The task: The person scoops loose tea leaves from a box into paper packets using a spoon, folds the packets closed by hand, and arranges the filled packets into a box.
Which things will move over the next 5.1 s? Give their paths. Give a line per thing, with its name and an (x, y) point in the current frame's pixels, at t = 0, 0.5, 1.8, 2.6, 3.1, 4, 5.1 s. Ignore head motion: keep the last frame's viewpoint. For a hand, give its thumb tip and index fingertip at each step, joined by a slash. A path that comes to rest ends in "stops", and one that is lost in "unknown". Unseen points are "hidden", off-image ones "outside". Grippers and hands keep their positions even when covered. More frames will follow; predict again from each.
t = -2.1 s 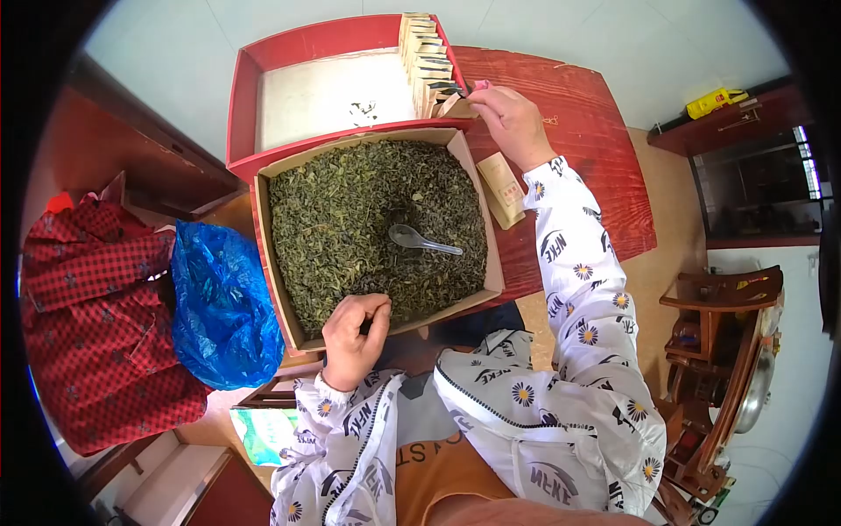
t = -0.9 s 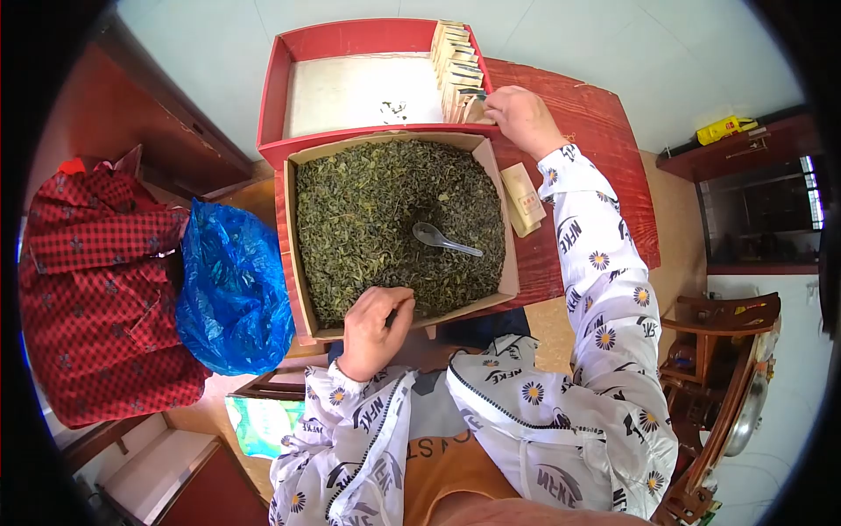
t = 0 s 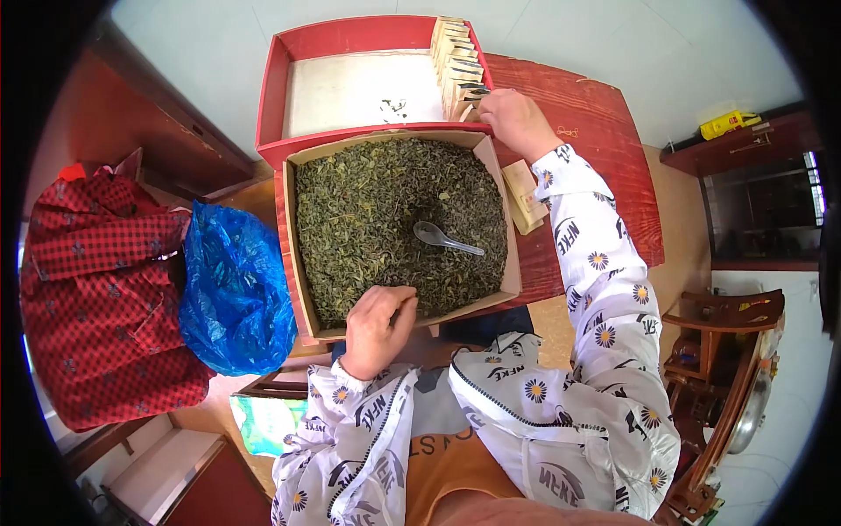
filled kraft paper tea packet: (472, 110) hidden (491, 113) stops
right hand: (482, 114)/(488, 115) (448, 142)/(467, 113) (539, 217)/(527, 204) (535, 216)/(527, 205) (543, 216)/(530, 204) (546, 211)/(531, 202) (536, 220)/(530, 204)

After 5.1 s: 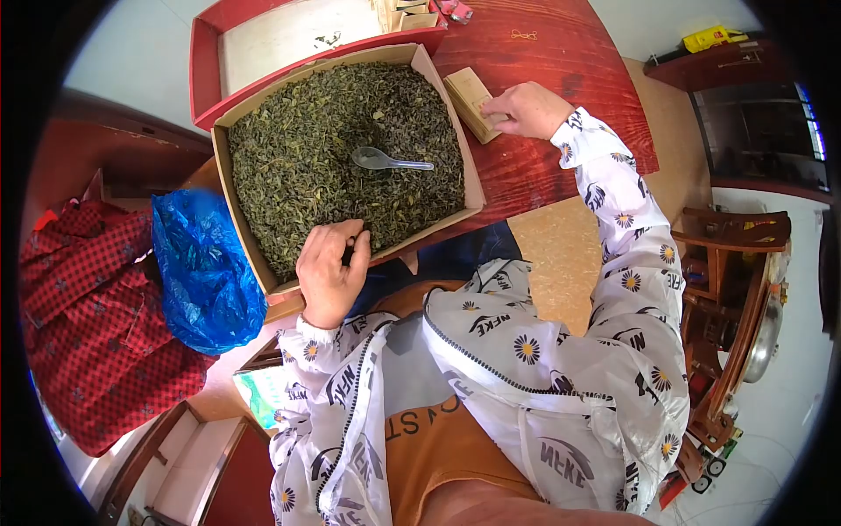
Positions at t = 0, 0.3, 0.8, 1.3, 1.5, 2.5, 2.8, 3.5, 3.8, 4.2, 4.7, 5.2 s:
kraft paper packet with foil lining: (473, 100) (473, 100) (473, 100) (475, 96) (477, 97) (390, 173) (349, 216) (379, 234) (383, 237) (390, 238) (402, 227) (394, 221)
left hand: (362, 236)/(359, 227) (362, 236)/(360, 227) (362, 237)/(358, 227) (362, 237)/(359, 227) (362, 236)/(359, 226) (399, 225)/(372, 176) (354, 208)/(349, 178) (389, 234)/(375, 189) (373, 230)/(373, 187) (372, 237)/(373, 195) (383, 243)/(376, 193) (393, 254)/(372, 201)
right hand: (496, 125)/(485, 110) (497, 125)/(486, 112) (500, 118)/(490, 113) (493, 119)/(498, 109) (482, 108)/(495, 92) (406, 193)/(399, 191) (398, 191)/(395, 184) (401, 224)/(396, 233) (400, 233)/(386, 230) (398, 235)/(388, 231) (402, 221)/(394, 215) (405, 209)/(406, 209)

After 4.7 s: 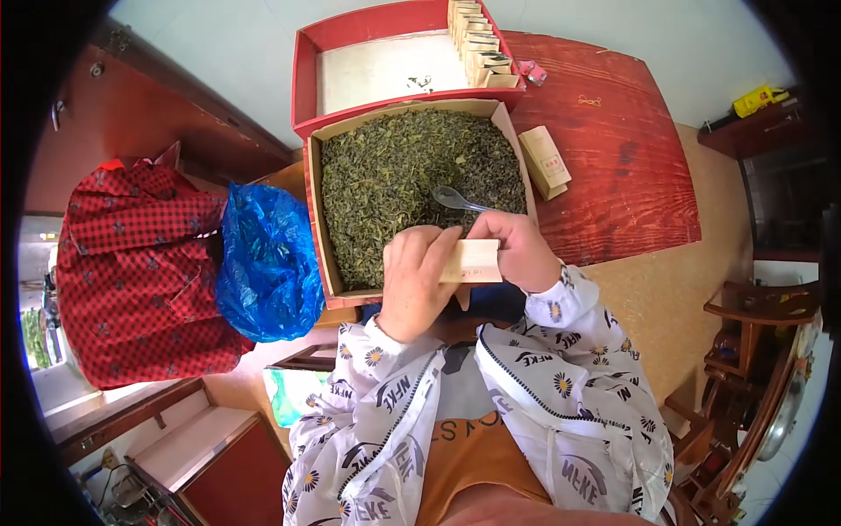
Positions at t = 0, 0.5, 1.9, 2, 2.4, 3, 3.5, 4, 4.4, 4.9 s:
kraft paper packet with foil lining: (470, 260) (464, 254) (421, 228) (424, 222) (436, 212) (437, 213) (437, 239) (380, 231) (384, 233) (395, 226)
clear plastic spoon: (461, 201) (461, 201) (461, 201) (461, 201) (461, 201) hidden hidden (461, 197) (449, 189) (458, 201)
left hand: (452, 271)/(456, 226) (458, 282)/(450, 233) (436, 256)/(425, 212) (432, 252)/(424, 208) (435, 249)/(429, 213) (419, 241)/(412, 208) (426, 244)/(433, 200) (410, 239)/(382, 204) stops
right hand: (472, 255)/(466, 248) (475, 246)/(476, 246) (443, 248)/(444, 238) (441, 244)/(442, 234) (445, 228)/(447, 214) (454, 216)/(456, 197) (454, 235)/(453, 218) (479, 213)/(487, 209) (463, 199)/(461, 185) (464, 195)/(462, 190)

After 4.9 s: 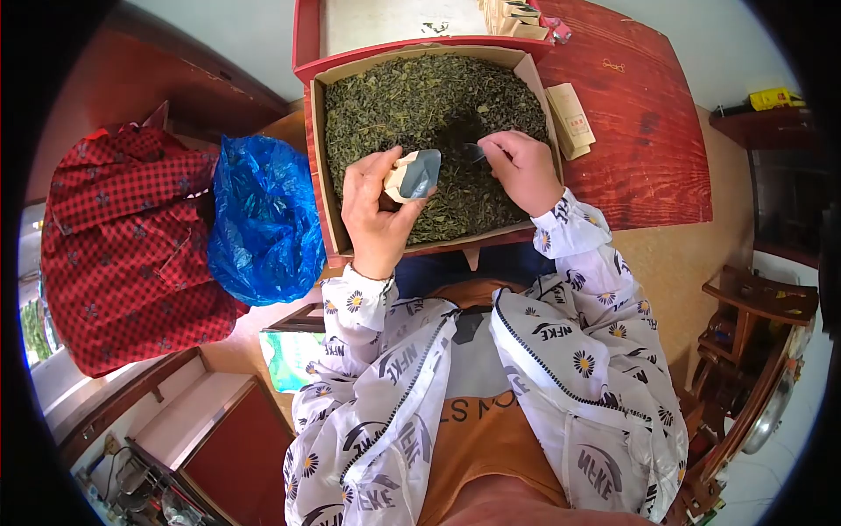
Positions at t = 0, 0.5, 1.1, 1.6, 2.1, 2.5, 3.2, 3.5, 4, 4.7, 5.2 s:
kraft paper packet with foil lining: (411, 176) (420, 169) (418, 168) (420, 170) (416, 172) (411, 168) (419, 169) (415, 176) (398, 170) (477, 193) (479, 192)
clear plastic spoon: (478, 153) (492, 138) (490, 144) (492, 150) (453, 149) (478, 158) (483, 145) (446, 161) (501, 156) stops
left hand: (428, 189)/(400, 151) (431, 189)/(405, 151) (428, 187)/(406, 149) (432, 190)/(407, 153) (430, 186)/(407, 149) (428, 184)/(404, 149) (430, 187)/(410, 150) (431, 188)/(409, 149) (418, 178)/(395, 146) (487, 245)/(506, 205) (493, 219)/(487, 182)
right hand: (488, 146)/(484, 141) (531, 119)/(515, 126) (504, 147)/(498, 142) (523, 128)/(509, 135) (477, 181)/(474, 158) (493, 160)/(489, 152) (521, 133)/(505, 133) (475, 193)/(468, 177) (504, 164)/(508, 129) (491, 231)/(463, 168) (493, 212)/(501, 195)

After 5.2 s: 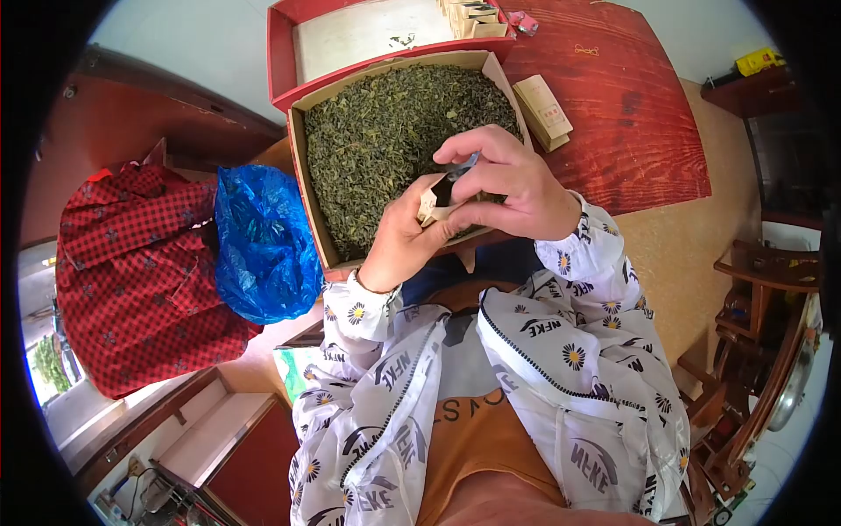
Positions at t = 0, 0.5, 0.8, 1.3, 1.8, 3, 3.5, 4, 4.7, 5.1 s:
kraft paper packet with foil lining: (443, 196) (447, 182) (452, 192) (462, 197) (438, 203) (589, 102) (608, 142) (608, 137) (463, 229) (460, 233)
left hand: (463, 220)/(454, 185) (452, 214)/(439, 192) (439, 216)/(443, 211) (448, 225)/(453, 224) (440, 207)/(436, 187) (422, 208)/(407, 180) (408, 210)/(401, 195) (412, 213)/(406, 197) (485, 231)/(480, 216) (481, 251)/(478, 222)
right hand: (457, 213)/(461, 196) (473, 176)/(478, 169) (474, 184)/(481, 175) (472, 177)/(473, 175) (454, 213)/(458, 201) (616, 121)/(625, 113) (621, 151)/(625, 147) (625, 155)/(629, 152) (485, 226)/(472, 196) (481, 225)/(478, 213)

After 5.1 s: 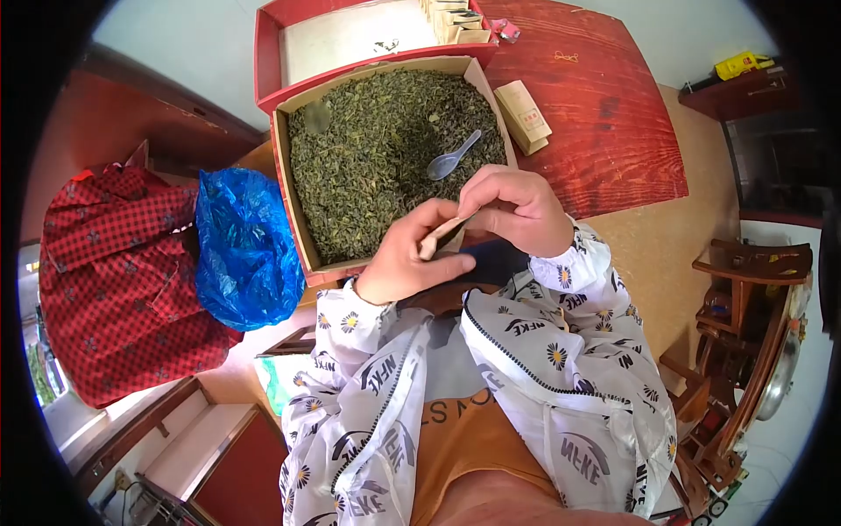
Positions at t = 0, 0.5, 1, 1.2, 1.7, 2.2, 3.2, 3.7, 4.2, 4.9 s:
kraft paper packet with foil lining: (445, 233) (461, 227) (472, 224) (473, 219) (457, 213) (440, 212) (472, 37) stops
left hand: (466, 250)/(462, 222) (469, 259)/(455, 194) (468, 260)/(457, 225) (454, 238)/(446, 223) (428, 219)/(420, 209) (428, 216)/(423, 202) (388, 223)/(387, 210) (396, 224)/(395, 212) (397, 226)/(398, 216) (401, 229)/(404, 218)
right hand: (466, 224)/(463, 212) (465, 233)/(458, 220) (469, 220)/(473, 212) (464, 215)/(463, 206) (456, 209)/(453, 198) (451, 212)/(446, 199) (493, 25)/(482, 20) (483, 33)/(479, 33) (484, 32)/(482, 32) (575, 56)/(583, 50)

